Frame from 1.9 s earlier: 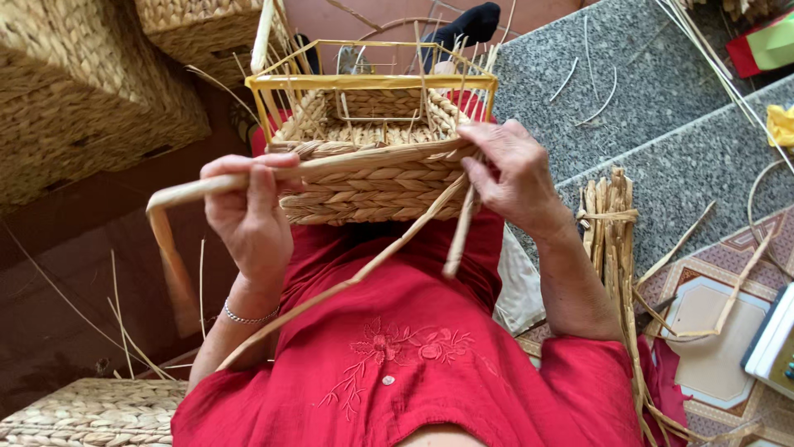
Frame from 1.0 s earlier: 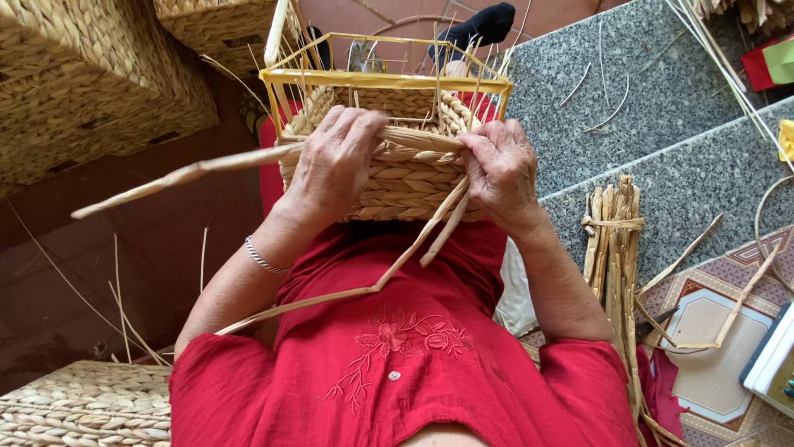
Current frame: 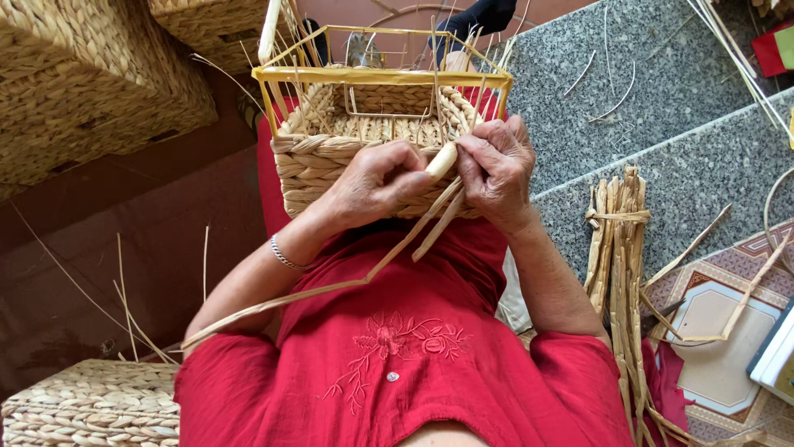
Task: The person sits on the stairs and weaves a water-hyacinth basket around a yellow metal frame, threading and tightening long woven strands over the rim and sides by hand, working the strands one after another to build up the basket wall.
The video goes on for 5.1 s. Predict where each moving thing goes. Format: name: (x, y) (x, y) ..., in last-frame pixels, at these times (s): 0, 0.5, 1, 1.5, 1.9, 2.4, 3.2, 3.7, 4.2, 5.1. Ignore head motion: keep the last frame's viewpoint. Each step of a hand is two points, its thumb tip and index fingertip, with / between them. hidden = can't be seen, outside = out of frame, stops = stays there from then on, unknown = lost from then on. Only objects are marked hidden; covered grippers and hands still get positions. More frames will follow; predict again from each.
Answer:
thick water-hyacinth strand: (434, 168) (344, 224) (321, 234) (278, 189) (282, 218) (256, 256) (440, 184) (435, 181) (345, 68) (286, 134)
long thin water-hyacinth strand: (366, 281) (379, 291) (376, 284) (362, 280) (354, 68) (315, 103) (306, 198) (293, 145) (301, 154) (376, 259)
short water-hyacinth strand: (437, 228) (436, 234) (433, 232) (444, 219) (505, 121) (428, 87) (447, 154) (409, 153) (400, 139) (414, 191)
left hand: (426, 180)/(417, 177) (454, 192)/(457, 152) (455, 162)/(446, 159) (387, 168)/(378, 170) (461, 125)/(458, 109) (455, 186)/(468, 174) (411, 171)/(408, 166) (411, 210)/(413, 180) (422, 168)/(427, 151) (392, 164)/(392, 127)
right hand: (458, 147)/(461, 140) (456, 154)/(459, 142) (458, 159)/(454, 144) (486, 168)/(471, 153) (492, 145)/(488, 132) (471, 135)/(473, 124) (476, 129)/(483, 130) (468, 121)/(460, 116) (464, 140)/(463, 129) (448, 146)/(447, 137)

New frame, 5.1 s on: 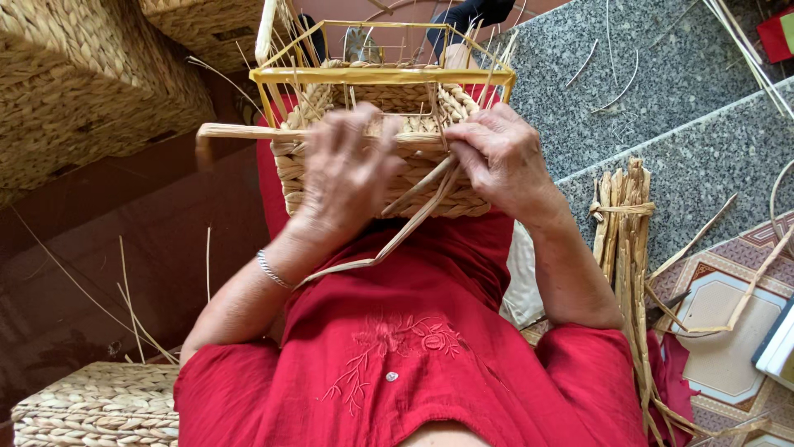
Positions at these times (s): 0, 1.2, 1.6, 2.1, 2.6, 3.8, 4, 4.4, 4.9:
woven basket with yellow metal frame: (385, 137) (388, 136) (394, 134) (393, 137) (396, 136) (397, 137) stops
thick water-hyacinth strand: (285, 134) (273, 169) (295, 219) (358, 200) (424, 180) (353, 133) (415, 81) (388, 95) (415, 107)
long thin water-hyacinth strand: (378, 258) (293, 178) (278, 180) (278, 141) (276, 174) (254, 202) (269, 204) (219, 234) (331, 201)
short water-hyacinth strand: (416, 189) (426, 153) (441, 124) (402, 126) (428, 143) hidden hidden hidden hidden
left hand: (393, 162)/(392, 124) (398, 182)/(403, 148) (441, 148)/(421, 135) (425, 181)/(440, 150) (398, 165)/(393, 143) (344, 130)/(345, 119) (404, 159)/(414, 133) (411, 150)/(405, 147) (402, 83)/(405, 64)
right hand: (449, 142)/(448, 133) (445, 157)/(440, 135) (455, 139)/(450, 128) (441, 137)/(435, 124) (439, 127)/(447, 127) (432, 172)/(439, 166) (439, 175)/(444, 173) (429, 185)/(437, 180) (407, 189)/(428, 185)

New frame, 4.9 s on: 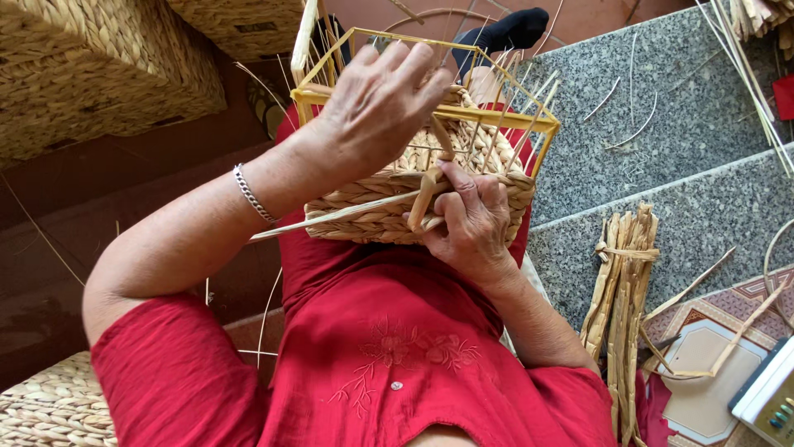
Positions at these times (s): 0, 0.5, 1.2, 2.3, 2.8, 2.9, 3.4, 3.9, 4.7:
thick water-hyacinth strand: (439, 132) (437, 75) outside (412, 127) (396, 131) (399, 130) (406, 138) (370, 140) (384, 199)
long thin water-hyacinth strand: (341, 212) (334, 210) (362, 199) (306, 202) (306, 202) (306, 202) (306, 202) (306, 202) (386, 216)
left hand: (430, 107)/(435, 89) (411, 57)/(412, 27) (439, 135)/(436, 123) (404, 99)/(393, 98) (349, 125)/(353, 80) (357, 114)/(364, 74) (366, 154)/(370, 141) (427, 196)/(430, 193) (329, 239)/(339, 217)
right hand: (420, 210)/(443, 210) (426, 202)/(445, 194) (433, 197)/(448, 179) (500, 186)/(504, 179) (547, 181)/(548, 175) (538, 179)/(543, 171) (530, 176)/(546, 154) (535, 172)/(551, 153) (431, 141)/(450, 142)

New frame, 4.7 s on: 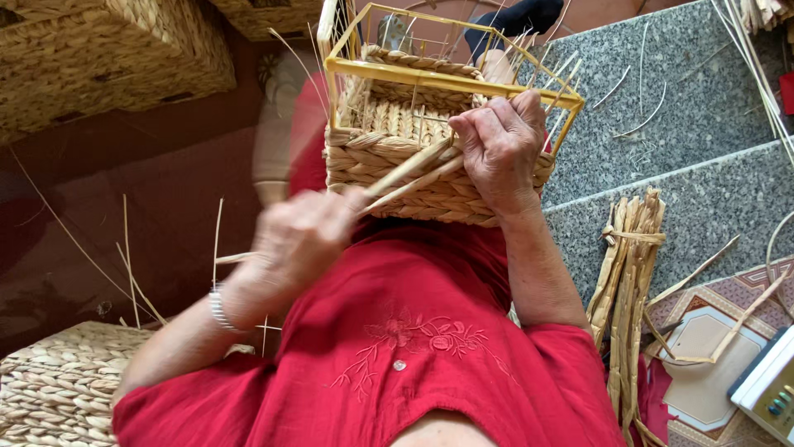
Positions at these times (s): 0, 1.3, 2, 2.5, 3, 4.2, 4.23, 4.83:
woven basket with yellow metal frame: (444, 137) (450, 134) (449, 137) (438, 134) (385, 103) (436, 120) (435, 121) (454, 123)
thick water-hyacinth strand: (397, 174) (333, 89) (274, 131) (321, 133) (312, 97) (312, 123) stops
long thin water-hyacinth strand: (397, 194) (292, 134) (379, 249) (372, 243) (412, 145) stops
wide water-hyacinth strand with curled tip: hidden hidden hidden hidden hidden (528, 220) (513, 219) (295, 208)
left hand: (341, 213)/(351, 191) (440, 131)/(420, 126) (387, 149)/(383, 134) (345, 129)/(330, 126) (268, 111)/(258, 107) (422, 208)/(431, 191) (431, 212)/(441, 188) (114, 141)/(153, 126)
right hand: (446, 117)/(465, 119) (457, 151)/(450, 123) (438, 158)/(431, 142) (427, 133)/(434, 106) (496, 112)/(519, 89) (532, 267)/(545, 267) (521, 263)/(535, 264) (447, 185)/(455, 174)

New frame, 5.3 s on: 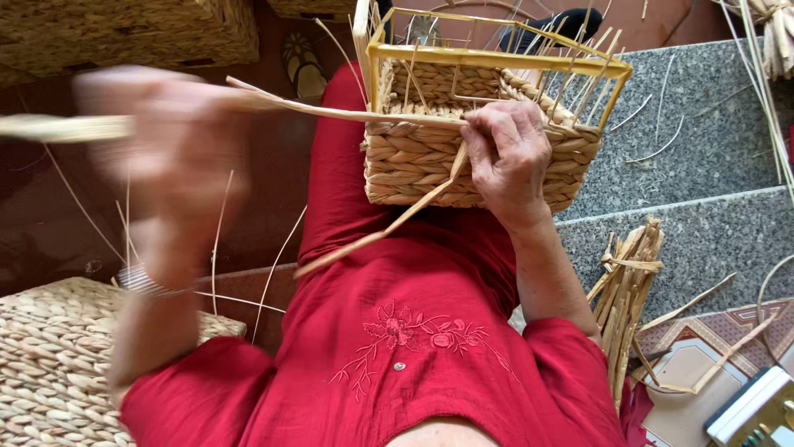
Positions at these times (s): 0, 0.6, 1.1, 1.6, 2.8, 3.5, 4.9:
thick water-hyacinth strand: (335, 113) (326, 108) (319, 100) (322, 104) (313, 115) (399, 146) (294, 104)
long thin water-hyacinth strand: (391, 230) (404, 223) (454, 172) (261, 140) (277, 215) (406, 165) (292, 147)
wide water-hyacinth strand with curled tip: (105, 127) (336, 126) (330, 142) (257, 161) (357, 239) (375, 230) (282, 75)
left hand: (204, 111)/(193, 83) (460, 134)/(459, 116) (441, 195)/(436, 147) (374, 145)/(377, 130) (436, 147)/(436, 140) (377, 154)/(368, 152) (412, 128)/(401, 117)
right hand: (464, 127)/(471, 118) (474, 145)/(480, 145) (467, 119)/(481, 95) (458, 136)/(453, 113) (440, 128)/(436, 119) (443, 114)/(457, 124) (447, 120)/(445, 110)

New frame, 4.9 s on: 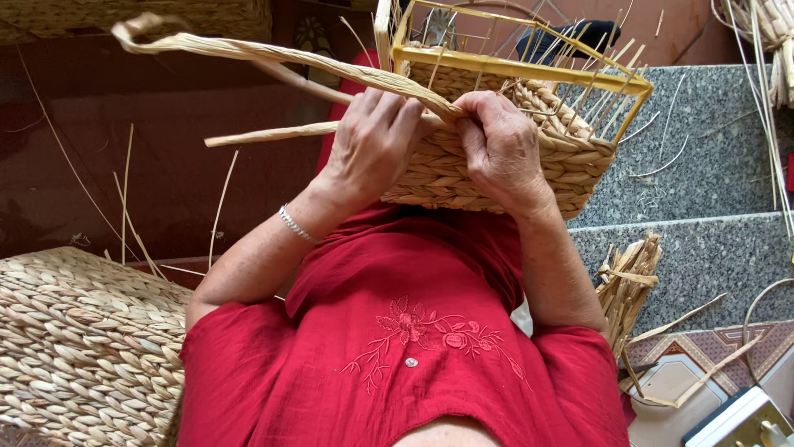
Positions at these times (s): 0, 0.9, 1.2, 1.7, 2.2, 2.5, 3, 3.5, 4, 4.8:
woven basket with yellow metal frame: (506, 130) (509, 129) (509, 130) (510, 130) (502, 131) (488, 130) (485, 131) (501, 131) (496, 130) (505, 131)
thick water-hyacinth strand: (310, 87) (355, 245) (356, 181) (332, 194) (245, 115) (327, 25) (386, 46) (427, 63) (375, 81) (334, 106)
long thin water-hyacinth strand: (304, 130) (343, 180) (355, 196) (357, 189) (235, 145) (253, 25) (430, 48) (424, 91) (375, 122) (292, 103)
wide water-hyacinth strand with curled tip: (298, 57) (313, 61) (298, 81) (279, 145) (375, 126) (282, 145) (346, 166) (364, 165) stops
left hand: (424, 122)/(414, 110) (422, 139)/(426, 128) (390, 108)/(378, 92) (383, 123)/(369, 110) (346, 137)/(349, 125) (372, 121)/(376, 113) (376, 99)/(395, 69) (376, 100)/(378, 79) (352, 85)/(363, 96) (284, 85)/(318, 95)
right hand: (461, 118)/(460, 107) (444, 112)/(441, 107) (436, 113)/(447, 118) (437, 99)/(463, 95) (401, 137)/(404, 111) (392, 111)/(403, 90) (375, 120)/(394, 84) (452, 135)/(470, 108) (603, 83)/(612, 103) (441, 135)/(445, 116)

